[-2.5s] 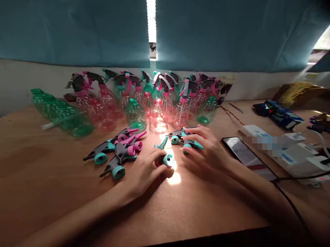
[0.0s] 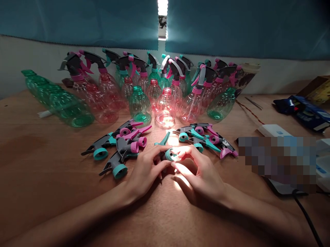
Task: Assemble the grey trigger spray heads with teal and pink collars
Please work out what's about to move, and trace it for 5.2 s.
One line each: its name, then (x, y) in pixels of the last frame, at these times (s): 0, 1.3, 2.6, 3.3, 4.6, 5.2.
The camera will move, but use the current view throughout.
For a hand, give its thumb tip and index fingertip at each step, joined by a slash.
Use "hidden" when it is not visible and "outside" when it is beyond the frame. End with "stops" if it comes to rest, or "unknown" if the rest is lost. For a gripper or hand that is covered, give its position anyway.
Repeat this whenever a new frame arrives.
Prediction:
left hand: (170, 160)/(173, 151) (169, 164)/(175, 154) (169, 161)/(176, 156) (169, 157)/(172, 153) (170, 160)/(172, 152) (172, 167)/(175, 156)
right hand: (177, 166)/(179, 161) (175, 166)/(175, 157) (177, 159)/(182, 158) (182, 159)/(190, 161) (185, 159)/(187, 163) (183, 166)/(177, 166)

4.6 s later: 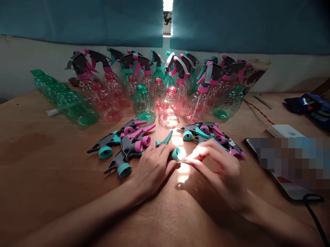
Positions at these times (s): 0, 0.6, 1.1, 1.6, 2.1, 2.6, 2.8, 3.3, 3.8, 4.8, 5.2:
grey spray head with teal collar: (170, 151) (174, 156) (175, 158) (177, 159) (177, 159) (177, 159) (177, 159) (176, 161) (126, 144) (112, 152) (107, 159)
left hand: (175, 159)/(176, 152) (177, 167)/(179, 155) (178, 168)/(182, 157) (179, 169)/(183, 161) (182, 170)/(185, 165) (182, 169)/(184, 160) (182, 168)/(184, 161) (181, 172)/(184, 161) (129, 160)/(134, 143) (145, 162)/(146, 152) (190, 142)/(194, 138)
right hand: (191, 159)/(193, 164) (188, 167)/(182, 166) (193, 163)/(192, 152) (191, 167)/(186, 150) (188, 169)/(184, 148) (190, 166)/(185, 153) (188, 168)/(184, 164) (189, 168)/(181, 162) (183, 177)/(183, 165) (178, 181)/(175, 169) (195, 158)/(195, 160)

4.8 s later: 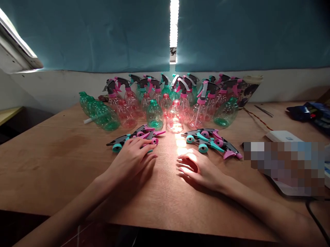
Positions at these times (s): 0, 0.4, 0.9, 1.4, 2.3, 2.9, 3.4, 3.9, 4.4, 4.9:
grey spray head with teal collar: (193, 136) (193, 136) (176, 151) (171, 142) (179, 151) (183, 151) (183, 153) (185, 154) stops
grey spray head with teal collar: (206, 143) (206, 143) (205, 145) (207, 149) (212, 150) (212, 147) stops
left hand: (156, 155)/(156, 148) (191, 142)/(195, 139) (187, 158)/(182, 153) (180, 144)/(177, 137) (183, 156)/(182, 150) (183, 157)/(186, 151) (182, 156)/(186, 150) (184, 158)/(186, 155) (186, 159)/(188, 158) (187, 159)/(188, 161)
right hand: (181, 172)/(178, 163) (194, 152)/(193, 154) (193, 147)/(197, 138) (190, 150)/(198, 149) (187, 157)/(194, 154) (186, 158)/(187, 154) (183, 161)/(188, 162) (185, 159)/(186, 153) (185, 160)/(188, 157) (188, 158)/(192, 167)

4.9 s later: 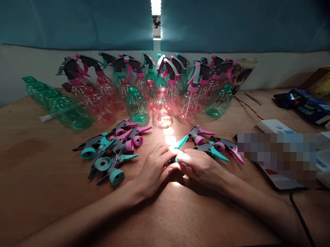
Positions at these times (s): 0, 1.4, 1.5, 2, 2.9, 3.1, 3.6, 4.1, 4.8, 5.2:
grey spray head with teal collar: (177, 155) (171, 152) (171, 151) (171, 151) (175, 155) (177, 157) (178, 158) (179, 158) stops
left hand: (178, 163)/(179, 165) (170, 158)/(174, 154) (170, 157)/(173, 153) (171, 157)/(173, 153) (172, 161)/(177, 159) (173, 164)/(179, 160) (176, 163)/(181, 162) (178, 165)/(184, 157) (179, 165)/(183, 162) (181, 166)/(181, 169)
right hand: (179, 163)/(183, 173) (187, 145)/(189, 155) (188, 144)/(188, 153) (187, 150)/(185, 150) (182, 159)/(184, 156) (185, 157)/(183, 145) (191, 161)/(184, 143) (191, 164)/(183, 148) (191, 166)/(182, 145) (187, 168)/(180, 145)

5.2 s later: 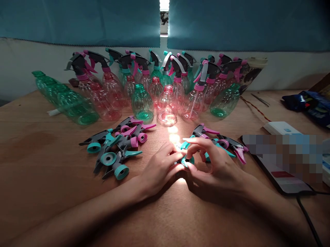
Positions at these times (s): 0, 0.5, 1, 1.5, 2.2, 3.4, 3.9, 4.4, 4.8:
grey spray head with teal collar: (107, 157) (107, 157) (107, 157) (107, 157) (107, 157) (91, 168) (97, 167) stops
grey spray head with teal collar: (185, 157) (184, 157) (184, 154) (180, 156) (86, 157) (68, 167) stops
grey spray head with pink collar: (201, 132) (201, 132) (201, 132) (201, 132) (201, 132) (201, 132) (190, 141) (178, 151) (170, 159)
grey spray head with teal collar: (210, 152) (210, 152) (210, 152) (210, 152) (210, 152) (210, 152) (210, 152) (209, 154) (212, 158)
grey spray head with pink collar: (234, 145) (234, 145) (234, 145) (234, 145) (234, 145) (234, 145) (234, 145) (234, 145) (220, 145)
left hand: (185, 164)/(185, 167) (184, 163)/(185, 164) (185, 163)/(188, 160) (180, 166)/(183, 155) (81, 173)/(88, 151) (125, 177)/(131, 169) unknown
right hand: (192, 166)/(186, 143) (194, 164)/(186, 143) (191, 164)/(189, 152) (195, 156)/(194, 152) (188, 163)/(186, 154) (196, 149)/(197, 145) (215, 122)/(213, 126) (196, 143)/(198, 145) (197, 144)/(201, 143)

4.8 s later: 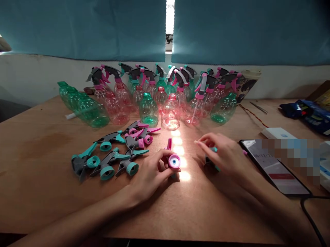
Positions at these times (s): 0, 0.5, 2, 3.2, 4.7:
grey spray head with teal collar: (212, 158) (204, 159) stops
grey spray head with pink collar: (220, 148) (203, 147) (203, 141) stops
left hand: (177, 169)/(175, 160) (176, 166)/(173, 157) (171, 170)/(178, 161) (173, 173)/(181, 167) (175, 168)/(179, 161)
right hand: (198, 145)/(202, 144) (195, 152)/(193, 140) (175, 183)/(175, 166) (181, 171)/(176, 170) (187, 164)/(186, 164)

